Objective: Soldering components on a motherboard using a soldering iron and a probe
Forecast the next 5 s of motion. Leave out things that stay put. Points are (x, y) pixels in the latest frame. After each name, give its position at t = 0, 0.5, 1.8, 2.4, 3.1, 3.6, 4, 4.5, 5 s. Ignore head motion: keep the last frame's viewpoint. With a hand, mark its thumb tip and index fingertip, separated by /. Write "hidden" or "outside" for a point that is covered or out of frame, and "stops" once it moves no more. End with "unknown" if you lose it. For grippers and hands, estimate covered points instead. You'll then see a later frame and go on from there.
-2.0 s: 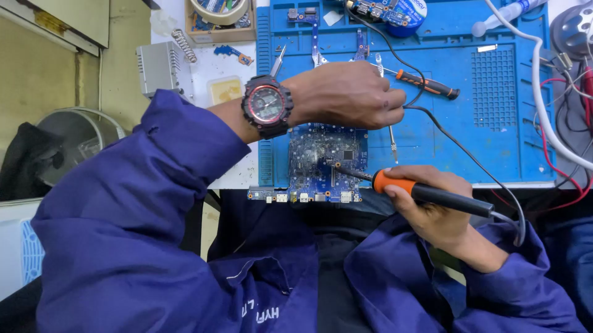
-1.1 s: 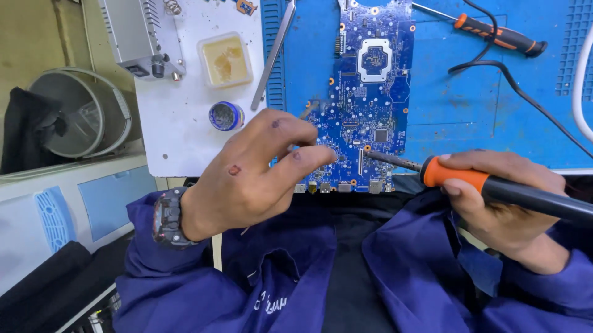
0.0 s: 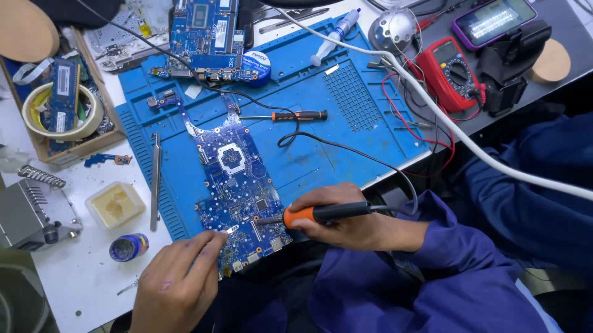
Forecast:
orange and black soldering iron: (313, 215) (313, 214) (314, 217) (324, 212) (322, 214) (322, 214) (319, 214) (326, 213) (323, 210)
thin metal probe with textured grip: (219, 237) (229, 234) (129, 268) (154, 252) (172, 256) (169, 255) (167, 255) (162, 258) (159, 262)
left hand: (212, 251)/(223, 234) (222, 247)/(226, 232) (217, 239)/(224, 224) (213, 227)/(211, 231) (222, 230)/(221, 226) (223, 229)/(220, 230) (223, 227)/(221, 224) (221, 226)/(221, 223) (225, 229)/(225, 225)
right hand: (295, 227)/(291, 208) (295, 228)/(292, 210) (296, 229)/(291, 211) (308, 226)/(307, 204) (303, 228)/(303, 205) (302, 228)/(301, 206) (302, 229)/(296, 206) (313, 226)/(307, 205) (312, 218)/(306, 199)

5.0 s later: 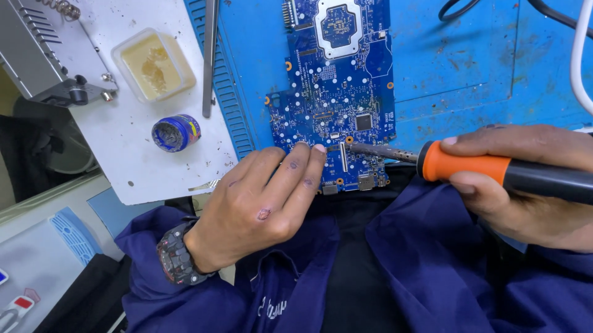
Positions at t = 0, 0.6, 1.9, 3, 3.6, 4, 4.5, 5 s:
right hand: (458, 179)/(454, 138) (461, 182)/(452, 143) (453, 171)/(443, 137) (452, 178)/(440, 141) (453, 184)/(441, 141) (453, 185)/(443, 143) stops

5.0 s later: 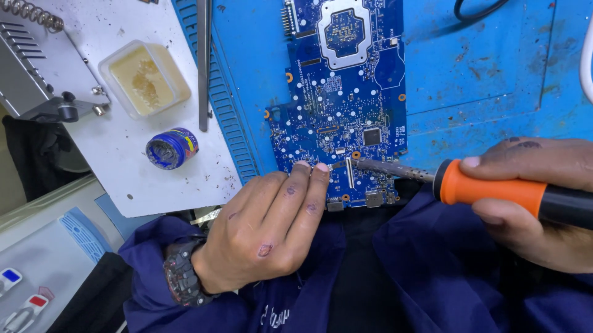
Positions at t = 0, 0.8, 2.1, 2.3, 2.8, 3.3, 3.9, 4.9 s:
thin metal probe with textured grip: (217, 214) (219, 216) (217, 211) (218, 212) (218, 216) (221, 218) (224, 222) (223, 224)

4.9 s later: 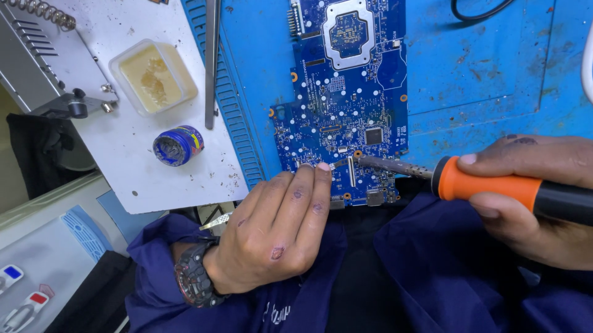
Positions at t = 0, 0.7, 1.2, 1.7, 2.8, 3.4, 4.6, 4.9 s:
right hand: (481, 199)/(466, 157) (481, 199)/(464, 158) (482, 202)/(463, 161) (485, 202)/(465, 159) (482, 199)/(461, 156) (484, 198)/(462, 158) (489, 202)/(467, 161) (493, 194)/(469, 160)

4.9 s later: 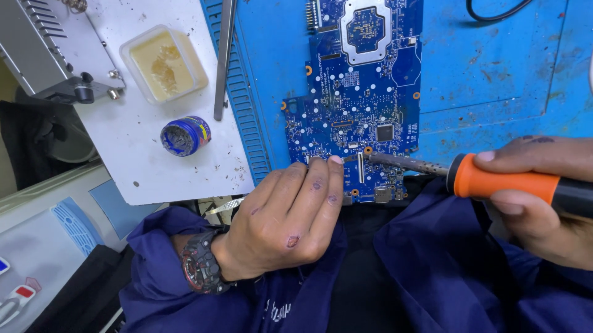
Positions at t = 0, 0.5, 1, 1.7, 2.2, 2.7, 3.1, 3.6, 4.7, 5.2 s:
orange and black soldering iron: (519, 185) (549, 177) (566, 113) (448, 90) (439, 97) (432, 104) (449, 112) (442, 107) (454, 108) (451, 107)
thin metal probe with textured grip: (238, 203) (232, 199) (234, 193) (236, 186) (239, 192) (240, 201) (242, 209) (240, 207) (245, 208) (240, 207)
left hand: (335, 167)/(336, 160) (325, 168)/(318, 162) (304, 157)/(300, 145) (285, 155)/(290, 139) (281, 157)/(286, 141) (285, 160)/(285, 146) (286, 165)/(288, 153) (285, 173)/(288, 156) (293, 160)/(291, 158) (290, 163)/(290, 155)
right hand: (501, 192)/(476, 159) (553, 213)/(545, 151) (588, 153)/(531, 94) (439, 112)/(422, 101) (427, 122)/(417, 109) (418, 131)/(409, 112) (436, 139)/(415, 109) (427, 132)/(407, 101) (443, 134)/(418, 105) (443, 133)/(417, 105)

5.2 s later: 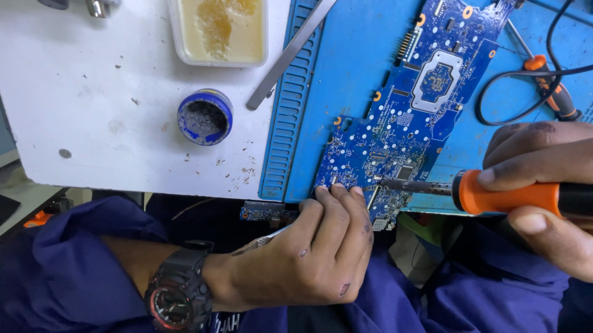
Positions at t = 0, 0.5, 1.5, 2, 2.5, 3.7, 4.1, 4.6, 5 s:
orange and black soldering iron: (524, 196) (526, 200) (530, 195) (549, 190) outside (583, 259) (541, 279) (517, 242) (494, 242)
thin metal probe with textured grip: (280, 232) (293, 242) (301, 268) (306, 268) (311, 274) (280, 253) (287, 245) (299, 225) (305, 224)
left hand: (362, 199)/(356, 188) (359, 210)/(354, 190) (362, 216)/(361, 206) (370, 216)/(367, 206) (376, 231)/(376, 213) (392, 211)/(372, 222) (399, 212)/(384, 221) (403, 207)/(394, 205) (404, 205)/(395, 200)
right hand: (519, 216)/(480, 177) (518, 219)/(480, 181) (515, 210)/(489, 167) (521, 200)/(502, 161) (510, 179)/(494, 152) (537, 277)/(503, 243) (536, 296)/(500, 251) (517, 242)/(505, 216) (489, 248)/(481, 215)

